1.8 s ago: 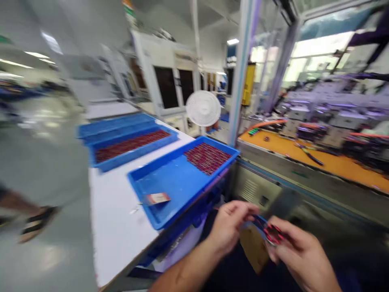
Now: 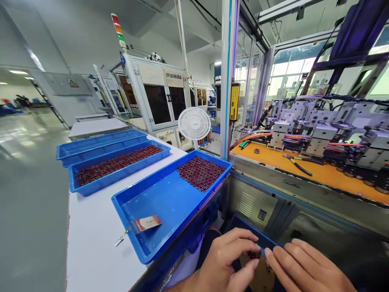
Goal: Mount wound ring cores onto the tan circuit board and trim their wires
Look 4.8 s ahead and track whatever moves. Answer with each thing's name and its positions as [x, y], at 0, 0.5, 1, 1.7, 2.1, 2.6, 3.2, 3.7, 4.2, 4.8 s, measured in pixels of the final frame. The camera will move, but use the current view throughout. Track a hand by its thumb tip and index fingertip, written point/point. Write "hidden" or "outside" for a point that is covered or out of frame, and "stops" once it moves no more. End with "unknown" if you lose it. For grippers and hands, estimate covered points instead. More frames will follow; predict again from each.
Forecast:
ring core wound with red wire: [254, 255] [253, 244] [232, 224] [233, 227] [240, 231] [237, 233] [237, 234] [234, 238] stops
wire cutters with green and black handles: [298, 165] [298, 165] [298, 165] [297, 169] [282, 255] [266, 272] [263, 274] [269, 278] [264, 274] [261, 270]
left hand: [253, 264]/[262, 251] [250, 255]/[257, 245] [230, 230]/[235, 221] [229, 236]/[236, 228] [235, 239]/[242, 229] [234, 242]/[241, 235] [233, 243]/[241, 236] [231, 250]/[223, 236] [232, 252]/[228, 237] [231, 251]/[227, 237]
right hand: [290, 272]/[270, 259] [263, 256]/[267, 266] [287, 161]/[296, 157] [292, 171]/[302, 168] [289, 283]/[278, 250] outside/[261, 257] outside/[248, 278] outside/[259, 268] outside/[261, 259] outside/[260, 257]

